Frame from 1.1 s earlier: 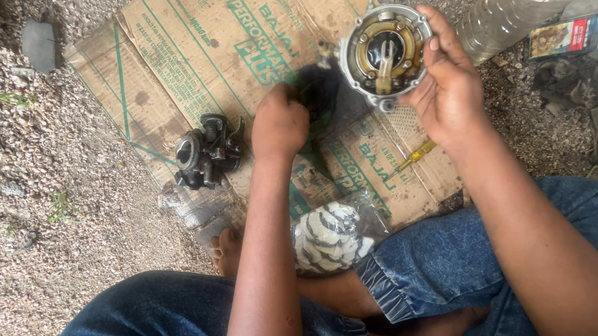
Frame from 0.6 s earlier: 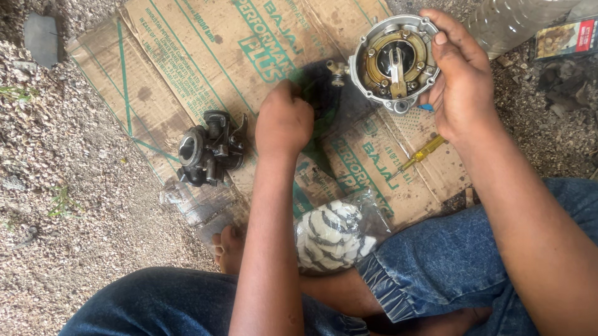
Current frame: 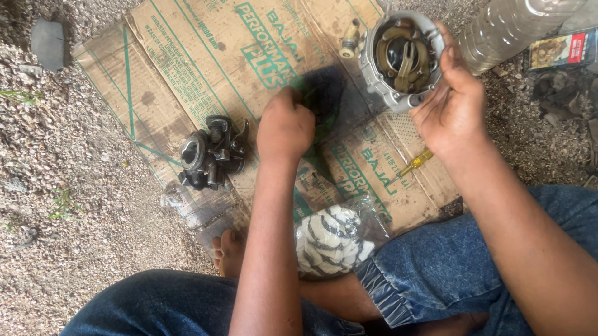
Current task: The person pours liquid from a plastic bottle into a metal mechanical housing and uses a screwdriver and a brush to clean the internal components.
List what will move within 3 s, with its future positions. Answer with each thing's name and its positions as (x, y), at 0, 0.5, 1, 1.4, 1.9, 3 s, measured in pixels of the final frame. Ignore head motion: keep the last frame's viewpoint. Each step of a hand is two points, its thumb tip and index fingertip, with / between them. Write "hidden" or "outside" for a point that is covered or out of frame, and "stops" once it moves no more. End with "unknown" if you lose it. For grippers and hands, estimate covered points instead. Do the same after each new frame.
round silver metal carburetor housing with yellow float: (402, 58) (394, 72) (404, 61) (400, 62) (395, 64) (394, 57)
right hand: (450, 50)/(436, 24) (437, 54)/(426, 32) (453, 54)/(438, 29) (447, 49)/(438, 25) (440, 58)/(429, 38) (440, 55)/(432, 32)

